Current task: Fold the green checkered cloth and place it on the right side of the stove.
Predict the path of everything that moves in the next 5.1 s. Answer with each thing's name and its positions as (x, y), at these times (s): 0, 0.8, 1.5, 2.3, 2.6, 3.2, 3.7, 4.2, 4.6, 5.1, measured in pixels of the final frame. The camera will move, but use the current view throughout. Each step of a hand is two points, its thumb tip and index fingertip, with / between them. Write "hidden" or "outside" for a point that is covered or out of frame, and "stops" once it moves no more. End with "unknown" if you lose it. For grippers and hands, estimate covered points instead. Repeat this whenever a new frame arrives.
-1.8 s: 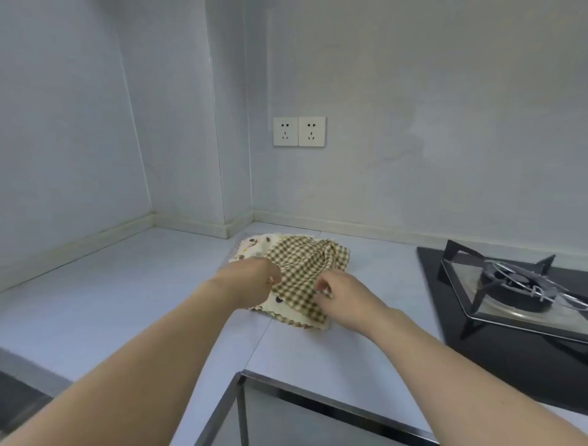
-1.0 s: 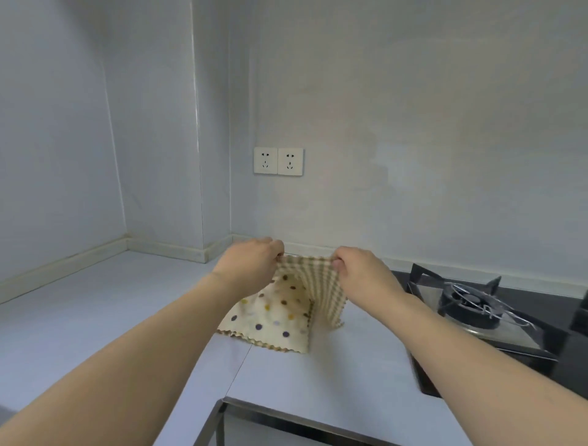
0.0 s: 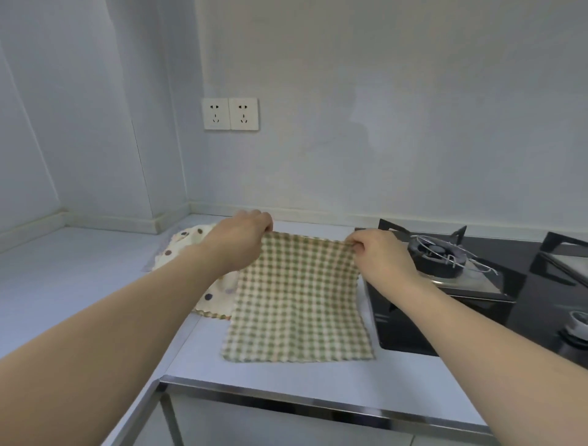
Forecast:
green checkered cloth: (299, 299) (296, 332) (303, 335) (300, 333) (306, 340) (308, 339) (316, 327) (301, 328) (288, 351) (293, 363)
left hand: (252, 232)/(266, 229) (264, 356)/(262, 356) (268, 314)/(256, 327) (259, 292)/(253, 305) (262, 306)/(251, 312) (261, 312)/(252, 322) (292, 315)/(288, 290) (288, 348)/(287, 316) (231, 346)/(273, 352) (237, 382)/(244, 377)
right hand: (362, 241)/(344, 243) (336, 359)/(337, 336) (366, 332)/(364, 335) (380, 290)/(369, 292) (392, 290)/(379, 293) (375, 272)/(372, 277) (337, 282)/(337, 268) (313, 314)/(321, 291) (311, 330)/(299, 307) (288, 387)/(297, 383)

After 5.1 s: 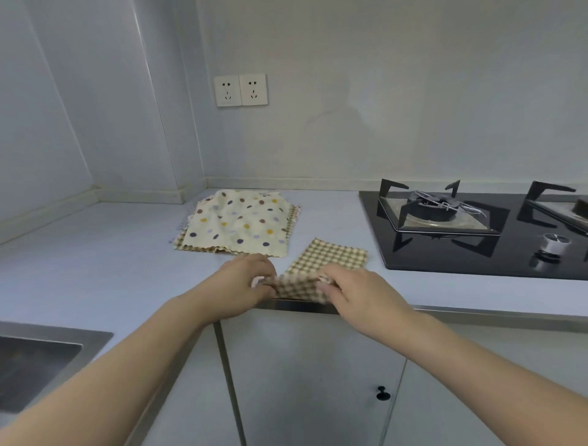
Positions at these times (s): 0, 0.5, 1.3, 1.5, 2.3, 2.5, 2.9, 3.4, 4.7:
green checkered cloth: (320, 267) (330, 263) (331, 272) (339, 268) (329, 270) (329, 270) (333, 273) (336, 270) (471, 120)
left hand: (276, 288)/(280, 285) (315, 234)/(312, 241) (310, 241)/(311, 237) (351, 283)/(333, 275) (322, 284)/(322, 285) (325, 302)/(322, 287) (319, 243)/(312, 246) (323, 238)/(324, 239) (438, 97)/(434, 111)
right hand: (317, 281)/(323, 281) (356, 243)/(369, 260) (354, 261)/(358, 259) (359, 261)/(354, 247) (359, 268)/(338, 264) (348, 265)/(346, 270) (346, 270)/(366, 277) (349, 262)/(360, 267) (529, 75)/(514, 94)

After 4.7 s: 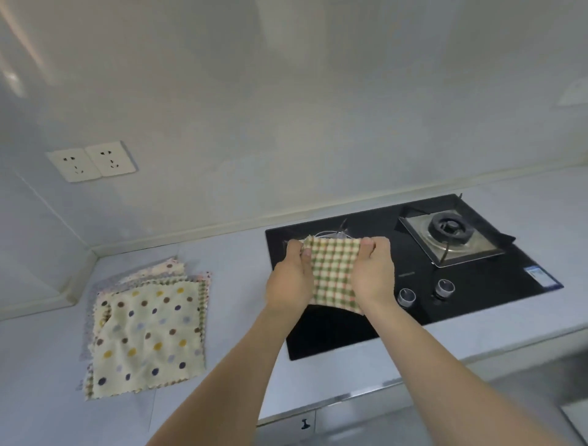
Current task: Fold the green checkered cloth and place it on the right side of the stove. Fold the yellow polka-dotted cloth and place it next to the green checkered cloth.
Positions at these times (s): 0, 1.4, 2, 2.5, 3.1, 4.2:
green checkered cloth: (333, 272) (509, 195) (487, 197) (486, 195) (486, 195) hidden
left hand: (305, 249)/(304, 255) (499, 179)/(500, 180) (476, 183)/(474, 184) (488, 190)/(481, 183) (416, 187)/(406, 178) (147, 306)/(150, 293)
right hand: (372, 237)/(364, 244) (536, 198)/(533, 192) (510, 199)/(504, 195) (521, 191)/(519, 182) (450, 190)/(446, 174) (210, 280)/(201, 270)

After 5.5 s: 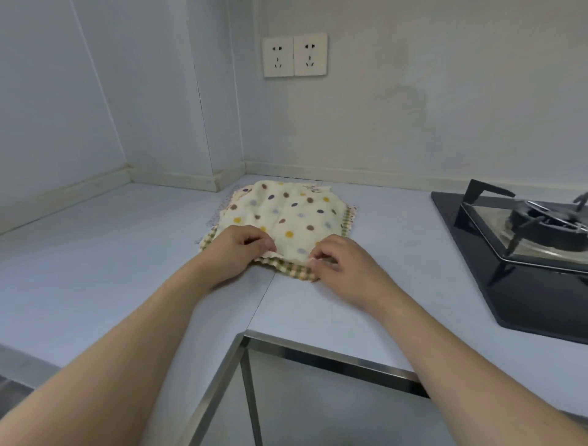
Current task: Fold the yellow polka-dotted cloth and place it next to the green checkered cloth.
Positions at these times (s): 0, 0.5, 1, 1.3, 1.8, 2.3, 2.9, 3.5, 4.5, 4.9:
yellow polka-dotted cloth: (283, 221) (293, 211) (361, 223) (353, 279) (359, 287) (366, 278) (375, 296) (380, 292) (431, 311) (399, 305)
left hand: (273, 241)/(278, 248) (258, 214)/(271, 211) (294, 92)/(308, 102) (306, 156)/(312, 164) (296, 307)/(311, 313) (316, 289)/(321, 290) (317, 302)/(317, 303) (307, 298)/(302, 302) (372, 310)/(375, 316) (343, 294)/(338, 298)
right hand: (311, 260)/(309, 264) (344, 224)/(338, 230) (533, 102)/(525, 93) (510, 170)/(495, 173) (464, 307)/(450, 313) (443, 320)/(432, 298) (468, 298)/(469, 308) (490, 299)/(492, 292) outside (555, 236)/(542, 245)

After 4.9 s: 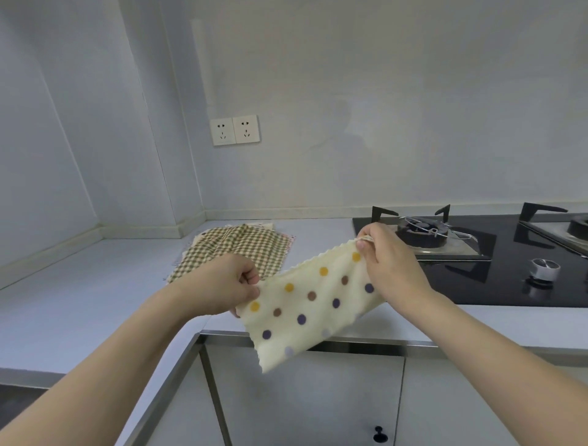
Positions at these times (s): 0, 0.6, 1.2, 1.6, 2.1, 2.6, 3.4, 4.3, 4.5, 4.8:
yellow polka-dotted cloth: (312, 299) (303, 295) (299, 300) (293, 301) (295, 303) (313, 296) (314, 299) (313, 301) (321, 297) (317, 297)
left hand: (254, 287)/(250, 289) (262, 271)/(262, 266) (275, 288)/(277, 276) (251, 297)/(255, 299) (249, 329)/(249, 326) (306, 262)/(305, 270) (302, 288)/(301, 286) (299, 285)/(288, 275) (329, 315)/(314, 303) (306, 310)/(308, 301)
right hand: (363, 237)/(360, 242) (326, 254)/(331, 251) (308, 280)/(312, 265) (320, 277)/(320, 265) (286, 325)/(300, 336) (348, 274)/(349, 280) (343, 285)/(328, 287) (340, 289)/(327, 289) (342, 286)/(333, 295) (342, 289)/(330, 288)

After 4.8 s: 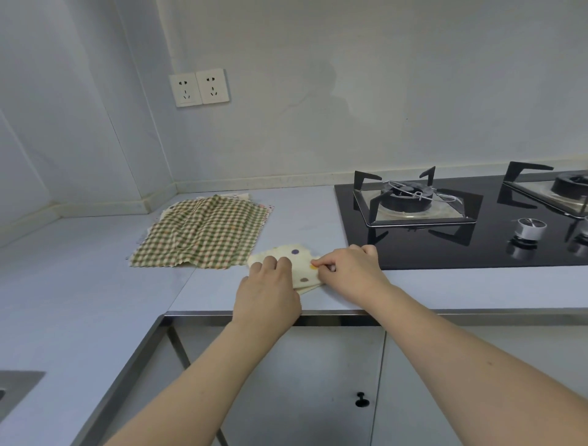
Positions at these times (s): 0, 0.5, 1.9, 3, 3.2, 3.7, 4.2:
yellow polka-dotted cloth: (294, 269) (294, 272) (338, 242) outside outside outside outside
left hand: (281, 284)/(283, 274) (284, 280)/(278, 286) (307, 210)/(314, 217) outside outside outside outside
right hand: (321, 259)/(308, 259) (322, 253)/(335, 257) (362, 224)/(347, 237) outside outside outside outside

